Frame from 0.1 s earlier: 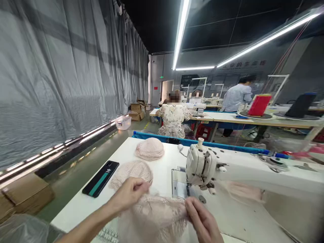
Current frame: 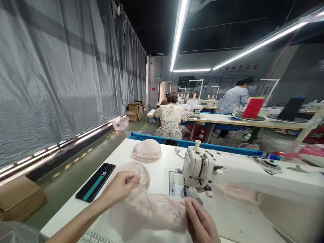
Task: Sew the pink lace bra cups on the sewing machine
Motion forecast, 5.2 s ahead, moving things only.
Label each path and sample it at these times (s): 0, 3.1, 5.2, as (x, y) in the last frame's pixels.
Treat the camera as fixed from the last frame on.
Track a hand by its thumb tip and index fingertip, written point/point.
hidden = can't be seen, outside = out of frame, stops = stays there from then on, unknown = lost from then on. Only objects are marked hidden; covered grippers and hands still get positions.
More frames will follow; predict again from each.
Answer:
pink lace bra cup: (151, 212) outside outside
left hand: (139, 174)/(133, 187) outside outside
right hand: (187, 201)/(183, 208) outside unknown

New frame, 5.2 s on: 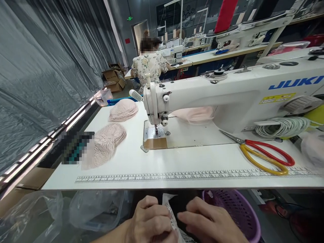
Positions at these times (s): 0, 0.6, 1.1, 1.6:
pink lace bra cup: (173, 219) (185, 234) (173, 154) (160, 148)
left hand: (175, 223)/(176, 236) (166, 229)/(174, 235) (159, 156)/(155, 148) (157, 142)/(160, 142)

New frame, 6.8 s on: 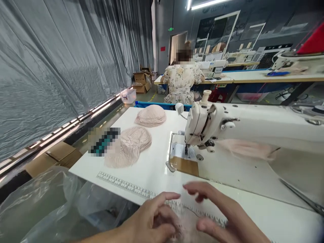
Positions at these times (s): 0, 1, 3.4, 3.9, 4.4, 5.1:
pink lace bra cup: (188, 228) outside hidden hidden hidden hidden
pink lace bra cup: (122, 153) (122, 153) (122, 156) outside outside outside
left hand: (175, 234)/(180, 198) outside (136, 149)/(133, 145) outside outside outside
right hand: (194, 222)/(186, 194) outside unknown

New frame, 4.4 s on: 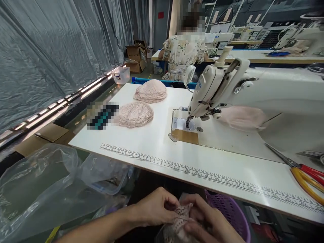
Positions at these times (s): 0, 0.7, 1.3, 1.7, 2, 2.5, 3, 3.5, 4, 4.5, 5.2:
pink lace bra cup: (177, 225) (177, 218) (183, 219) (183, 219) (185, 219) (181, 221) (179, 226) (182, 227) (180, 230) (177, 227) (178, 232)
left hand: (187, 223)/(182, 225) (185, 216)/(174, 219) (190, 228)/(182, 224) (189, 235)/(175, 227) (183, 226)/(178, 228) (181, 229)/(180, 225) outside/(168, 236) (184, 239)/(173, 232) (182, 237)/(175, 229) (169, 231)/(171, 231) (173, 242)/(172, 239)
right hand: (183, 221)/(178, 204) (179, 212)/(183, 221) (183, 207)/(185, 222) (183, 206)/(186, 221) (184, 206)/(194, 226) (183, 218)/(191, 225) (182, 223)/(188, 229) (179, 221)/(185, 229) (178, 232)/(184, 236) (187, 222)/(196, 227) (185, 231)/(190, 231)

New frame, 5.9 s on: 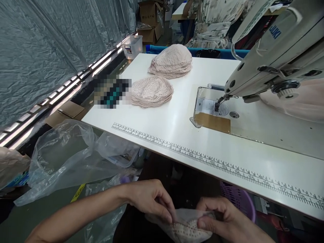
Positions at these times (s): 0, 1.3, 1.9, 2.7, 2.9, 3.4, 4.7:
pink lace bra cup: (186, 227) (187, 225) (192, 223) (190, 222) (193, 223) (190, 220) (190, 229)
left hand: (177, 227)/(180, 223) (177, 239)/(180, 223) outside/(188, 225) (183, 236)/(181, 221) (187, 236)/(185, 223) (183, 230)/(179, 220) outside/(181, 233)
right hand: (193, 220)/(200, 227) (196, 217)/(204, 228) (191, 220)/(197, 225) (198, 232)/(201, 226) (199, 232)/(200, 225) (198, 229)/(200, 222) (199, 239)/(201, 242)

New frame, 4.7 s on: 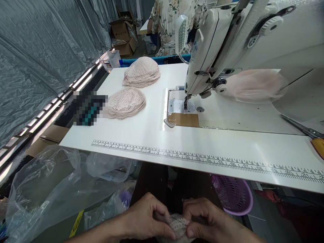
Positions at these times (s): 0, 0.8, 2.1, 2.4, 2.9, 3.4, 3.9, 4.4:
pink lace bra cup: (178, 228) (177, 229) (176, 234) (175, 237) (177, 237) (176, 236) (176, 233) (177, 231)
left hand: (179, 242)/(172, 236) (179, 242)/(170, 240) outside/(170, 239) outside/(172, 240) outside outside/(172, 241) (165, 242)/(170, 233) outside/(171, 232)
right hand: (182, 236)/(189, 238) (176, 231)/(183, 241) (182, 235)/(185, 236) outside/(181, 241) (183, 240)/(188, 242) (182, 232)/(188, 240) (185, 224)/(191, 232) (188, 226)/(195, 233)

